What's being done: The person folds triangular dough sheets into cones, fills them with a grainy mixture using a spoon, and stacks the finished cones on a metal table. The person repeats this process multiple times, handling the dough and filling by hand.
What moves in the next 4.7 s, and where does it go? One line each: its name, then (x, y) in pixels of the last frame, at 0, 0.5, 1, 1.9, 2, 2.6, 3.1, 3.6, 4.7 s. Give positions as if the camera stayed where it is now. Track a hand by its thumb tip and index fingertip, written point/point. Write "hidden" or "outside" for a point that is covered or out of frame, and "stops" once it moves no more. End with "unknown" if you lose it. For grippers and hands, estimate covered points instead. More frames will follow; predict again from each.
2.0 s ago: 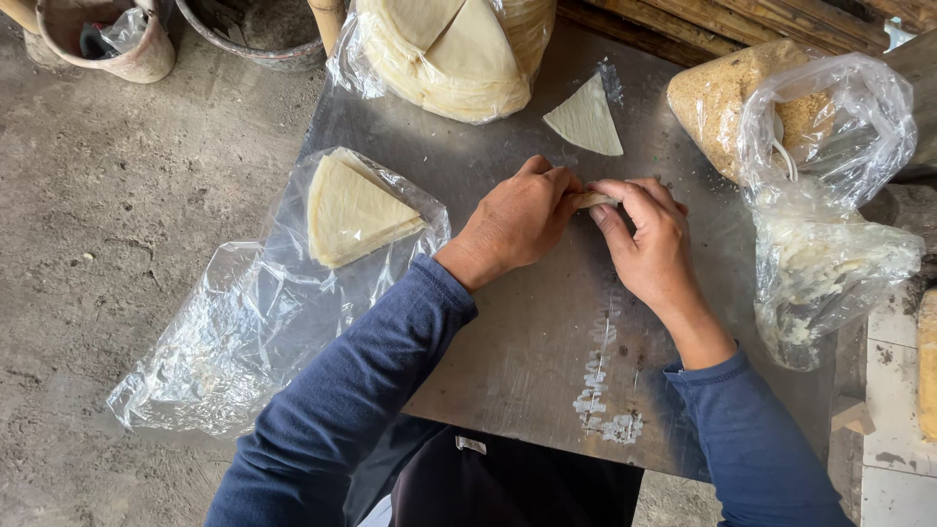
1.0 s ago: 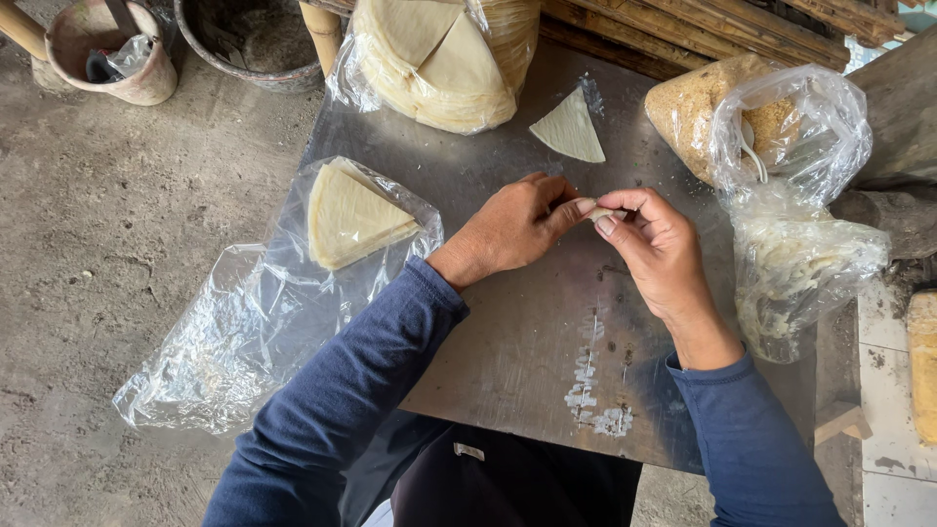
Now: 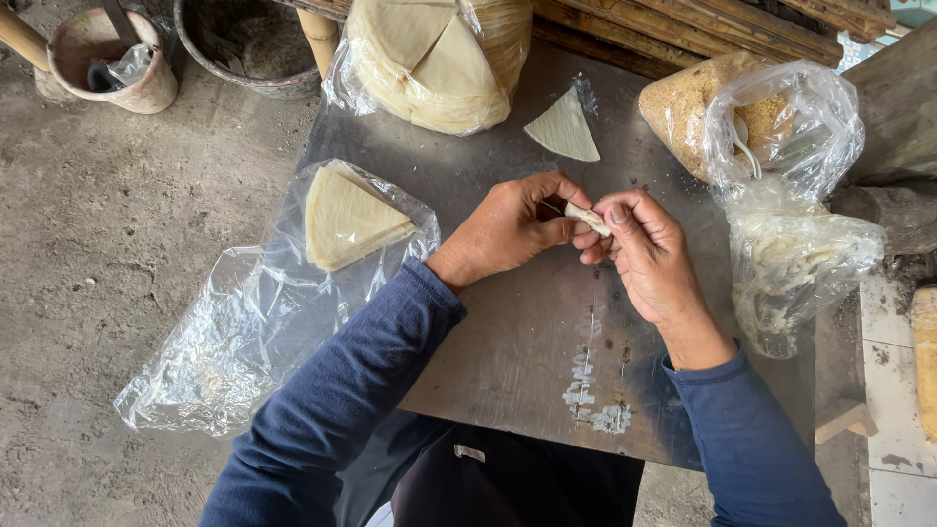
triangular dough wrapper: (565, 129) (565, 129) (565, 129) (565, 129) (565, 129) (565, 129) (556, 130) (559, 107) (568, 256)
left hand: (582, 229)/(585, 206) (572, 217)/(582, 209) (581, 222)/(586, 210) (569, 199)/(556, 202) (568, 202)/(554, 202) (534, 188)/(528, 179) (516, 177)/(513, 168) (523, 174)/(519, 167) (534, 257)/(515, 243)
right hand: (615, 211)/(598, 214) (597, 220)/(596, 213) (600, 222)/(599, 209) (567, 384)/(558, 386) (566, 369)/(558, 371) outside (562, 169)/(567, 149) (578, 128)/(582, 128) (742, 159)/(754, 159)

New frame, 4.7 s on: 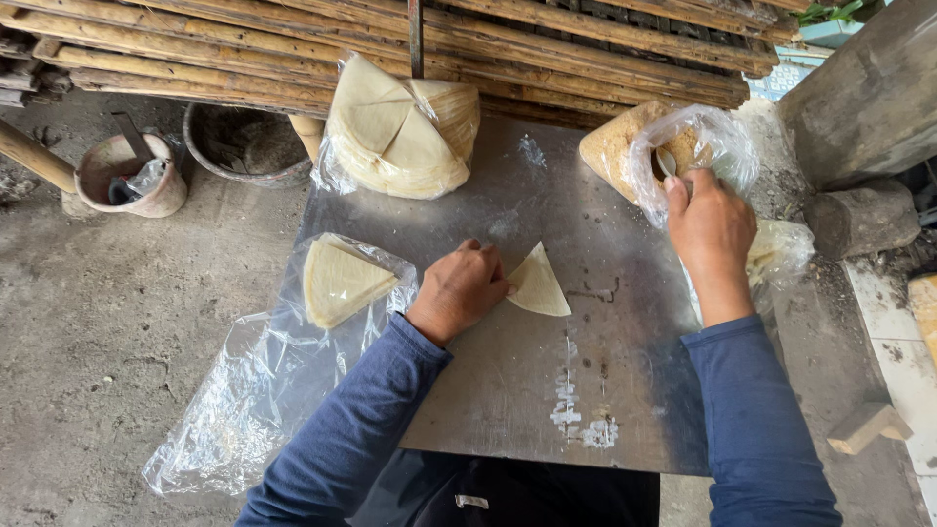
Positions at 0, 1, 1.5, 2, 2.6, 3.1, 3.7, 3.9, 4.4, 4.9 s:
white plastic spoon: (669, 167) (700, 162) (593, 260) (546, 283) (540, 288) (705, 163) (658, 172) stops
left hand: (510, 289)/(492, 279) (502, 284)/(497, 272) (497, 286)/(491, 273) (493, 286)/(492, 273) (493, 288)/(493, 274) (499, 278)/(503, 268) (506, 285)/(510, 271) (508, 286)/(510, 271) (512, 286)/(512, 273) (517, 297)/(521, 286)
right hand: (677, 182)/(689, 180) (735, 172)/(728, 173) (637, 266)/(627, 259) (590, 303)/(584, 284) (586, 313)/(575, 290) (749, 194)/(745, 173) (562, 311)/(556, 297) (562, 305)/(553, 294) (533, 307)/(530, 286) (532, 318)/(523, 298)

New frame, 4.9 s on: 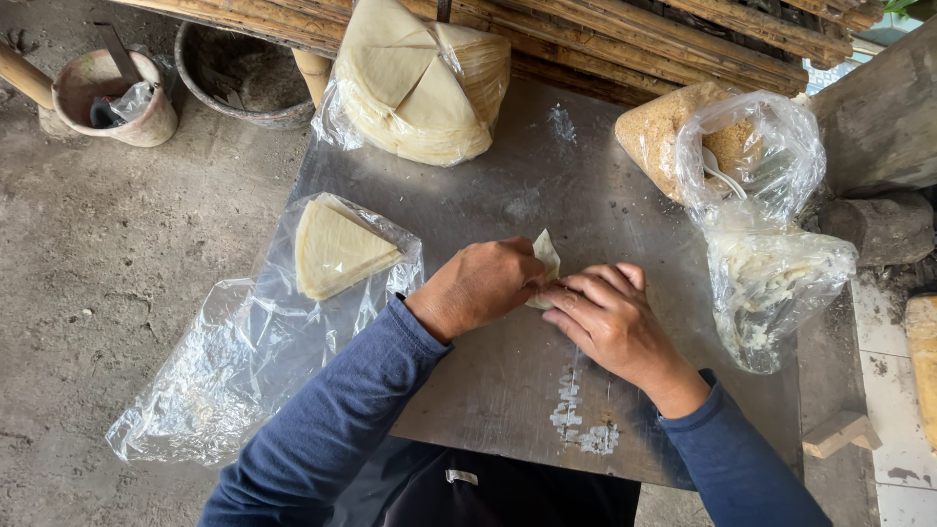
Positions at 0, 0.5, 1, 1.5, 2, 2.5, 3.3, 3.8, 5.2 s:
triangular dough wrapper: (545, 268) (543, 265) (543, 261) (545, 251) (543, 251) (542, 248) (542, 242) (542, 233) (509, 444)
left hand: (535, 291)/(540, 280) (535, 301)/(545, 277) (533, 264)/(522, 260) (537, 281)/(534, 266) (532, 271)/(528, 259) (535, 256)/(527, 248) (525, 249)/(529, 241) (524, 246)/(529, 223) (361, 447)/(351, 452)
right hand: (550, 316)/(544, 295) (553, 295)/(554, 281) (553, 271)/(555, 261) (547, 279)/(546, 274) (539, 280)/(543, 272) (543, 269)/(545, 262) (554, 267)/(551, 238) (539, 259)/(546, 210) (523, 451)/(519, 442)

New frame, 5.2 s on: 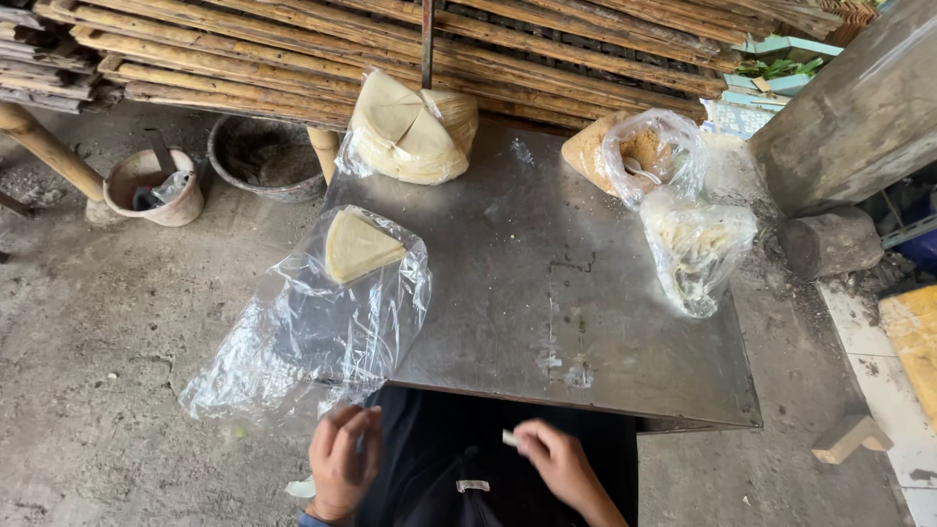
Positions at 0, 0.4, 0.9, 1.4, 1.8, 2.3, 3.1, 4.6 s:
long clear plastic bag: (319, 325) (319, 325) (308, 356) (321, 349) (334, 325) (345, 312) (345, 310) (306, 345)
small stack of dough triangles: (359, 244) (359, 244) (359, 244) (359, 244) (359, 244) (368, 240) (365, 235) (220, 431)
left hand: (377, 418)/(368, 416) (274, 426)/(260, 426) (260, 415)/(235, 425) (313, 416)/(296, 380) (339, 316)/(316, 307) (359, 277)/(356, 252) (369, 257)/(358, 264) (178, 472)/(177, 449)
right hand: (524, 443)/(521, 436) (519, 409)/(515, 399) (538, 457)/(517, 440) (573, 269)/(567, 261) (570, 266)/(568, 255) (568, 265)/(561, 257) stops

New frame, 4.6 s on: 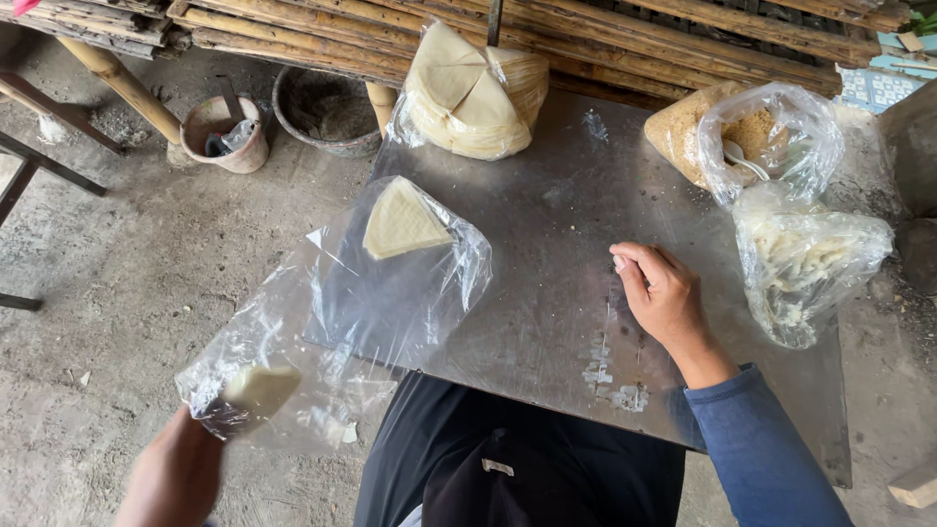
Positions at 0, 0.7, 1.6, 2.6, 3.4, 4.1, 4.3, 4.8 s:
small stack of dough triangles: (261, 391) (510, 239) (589, 177) (575, 181) (568, 209) (560, 196) stops
thin triangular dough sheet: hidden hidden hidden hidden (604, 187) (587, 100) (586, 109) (579, 132)
left hand: (222, 426)/(222, 403) (471, 238)/(494, 236) (556, 189)/(574, 185) (563, 204)/(565, 194) (560, 206)/(552, 201) (552, 198)/(543, 192) stops
right hand: (621, 257)/(618, 248) (631, 247)/(626, 237) (594, 197)/(602, 173) (582, 213)/(587, 197) (618, 191)/(612, 191) (587, 137)/(584, 129) (590, 149)/(585, 138) (591, 155)/(584, 135)

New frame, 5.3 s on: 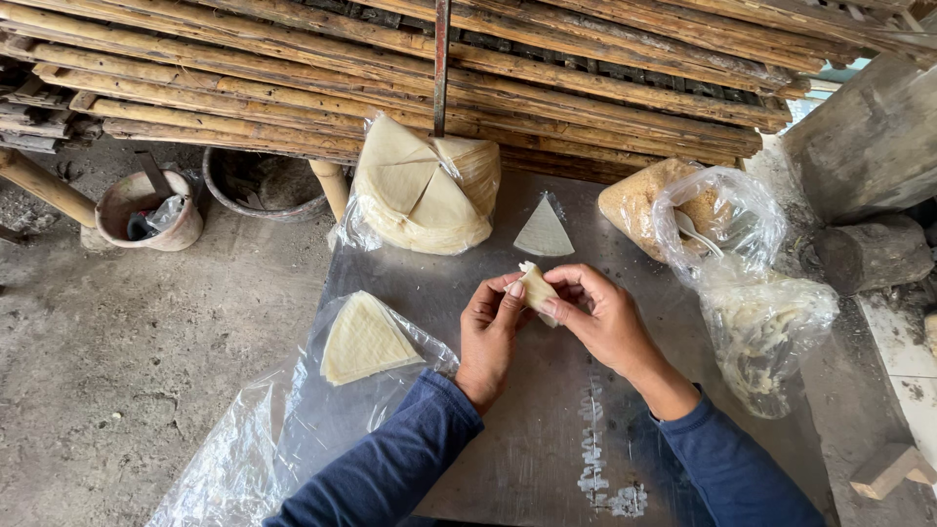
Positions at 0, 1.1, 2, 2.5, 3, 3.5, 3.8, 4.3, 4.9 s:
thin triangular dough sheet: hidden (608, 193) (544, 225) (544, 235) (544, 235) (544, 235) (544, 235) hidden hidden
thin triangular dough sheet: hidden hidden hidden hidden hidden (563, 286) (601, 234) (545, 237) (547, 237)
right hand: (545, 303)/(545, 282) (615, 195)/(615, 189) (553, 261)/(541, 241) (564, 259)/(547, 236) (548, 311)/(546, 281) (565, 294)/(552, 283) (616, 218)/(618, 200) (563, 259)/(553, 242) (554, 274)/(543, 256)

